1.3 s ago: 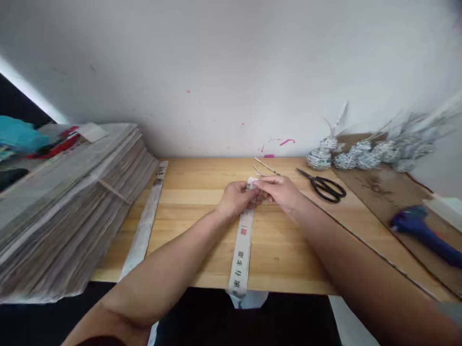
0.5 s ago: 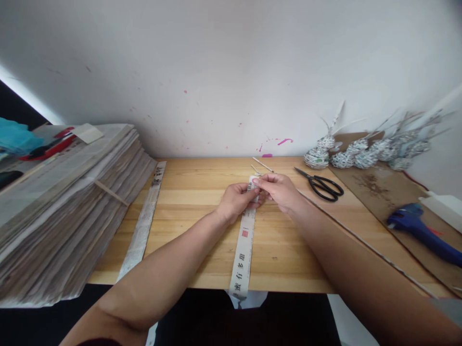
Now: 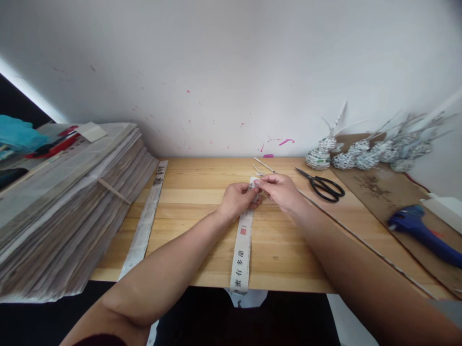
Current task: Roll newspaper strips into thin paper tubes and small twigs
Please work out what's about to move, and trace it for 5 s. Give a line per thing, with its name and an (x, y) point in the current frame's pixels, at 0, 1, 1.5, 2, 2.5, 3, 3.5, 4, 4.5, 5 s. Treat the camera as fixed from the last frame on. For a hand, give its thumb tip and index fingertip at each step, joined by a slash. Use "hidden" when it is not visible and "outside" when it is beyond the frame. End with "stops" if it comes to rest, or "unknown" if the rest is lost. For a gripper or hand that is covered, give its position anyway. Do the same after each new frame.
left hand: (263, 188)/(262, 194) (265, 188)/(262, 195) (263, 185)/(262, 189) (266, 185)/(263, 193) (264, 188)/(264, 193) (269, 191)/(267, 199) (269, 192)/(264, 196) (270, 192)/(266, 196) (271, 195)/(268, 199) (272, 192)/(272, 198)
right hand: (253, 180)/(255, 185) (257, 174)/(262, 181) outside (286, 182)/(266, 176) (268, 177)/(267, 184) (261, 185)/(257, 187) (258, 183)/(261, 189) (261, 185)/(261, 188) (259, 186)/(259, 188) (262, 183)/(259, 191)

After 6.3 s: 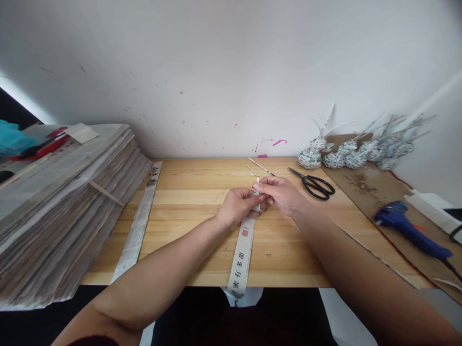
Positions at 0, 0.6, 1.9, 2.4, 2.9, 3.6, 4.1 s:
newspaper strip with printed characters: (245, 238) (247, 237) (248, 234) (249, 234) (249, 232) (248, 231) (249, 228)
right hand: (253, 185)/(258, 190) (255, 183)/(261, 189) (258, 184)/(265, 188) (261, 178)/(262, 185) (262, 177)/(261, 183) (258, 180)/(267, 187) (261, 179)/(261, 185)

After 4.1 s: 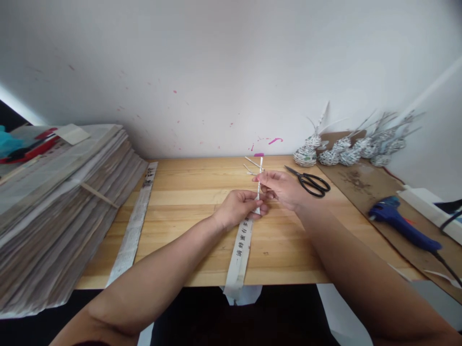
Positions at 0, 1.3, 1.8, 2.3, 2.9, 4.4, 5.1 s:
newspaper strip with printed characters: (245, 227) (247, 222) (249, 221) (250, 218) (250, 219) (253, 222) (255, 220)
right hand: (257, 177)/(258, 184) (253, 187)/(258, 191) (254, 185)/(260, 189) (257, 181)/(256, 185) (256, 180)/(259, 187) (258, 180)/(260, 185) (262, 174)/(258, 183)

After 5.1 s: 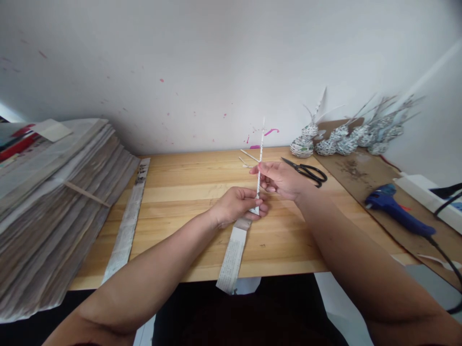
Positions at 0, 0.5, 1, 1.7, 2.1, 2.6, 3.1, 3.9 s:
newspaper strip with printed characters: (250, 213) (251, 212) (252, 211) (253, 211) (253, 210) (255, 211) (255, 211) (247, 203)
left hand: (266, 202)/(269, 200) (265, 200)/(267, 201) (265, 198)/(268, 200) (265, 200)/(269, 198) (265, 200)/(269, 197) (268, 203)/(271, 199) (267, 202)/(269, 201) (255, 186)/(251, 182)
right hand: (257, 166)/(253, 176) (249, 172)/(258, 178) (251, 170)/(254, 177) (254, 169)/(253, 178) (254, 168)/(254, 175) (251, 169)/(257, 176) stops

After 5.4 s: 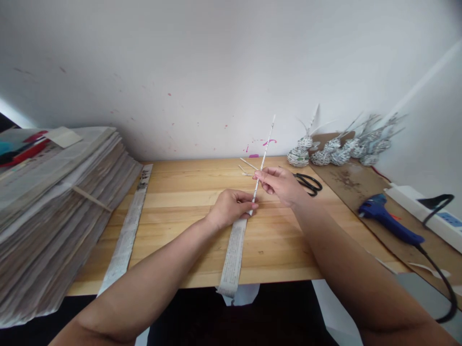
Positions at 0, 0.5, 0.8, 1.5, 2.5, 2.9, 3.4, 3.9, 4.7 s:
newspaper strip with printed characters: (250, 212) (253, 215) (252, 214) (252, 215) (244, 201) (246, 196) stops
left hand: (259, 206)/(260, 202) (262, 209)/(262, 208) (261, 209)/(262, 206) (262, 208)/(262, 206) (249, 185)/(247, 184) (239, 178)/(239, 178) (242, 182)/(242, 181) (242, 181)/(241, 179) (244, 184)/(242, 186)
right hand: (256, 173)/(255, 179) (258, 172)/(256, 178) (256, 173)/(254, 180) (254, 177)/(252, 184) (244, 187)/(245, 186) (242, 185)/(246, 184) (241, 186)/(242, 190) (240, 185)/(244, 188) (242, 185)/(242, 184)

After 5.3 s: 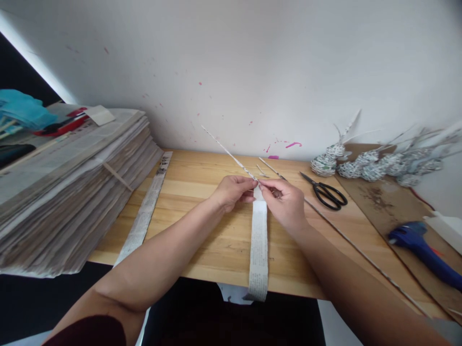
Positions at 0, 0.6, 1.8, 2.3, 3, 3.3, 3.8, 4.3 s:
left hand: (261, 182)/(260, 185) (259, 179)/(258, 182) (255, 176)/(254, 179) (258, 173)/(254, 179) (260, 175)/(253, 182) stops
right hand: (262, 187)/(258, 182) (263, 188)/(254, 182) (260, 192)/(249, 183) (261, 186)/(257, 184) (255, 190)/(257, 190) stops

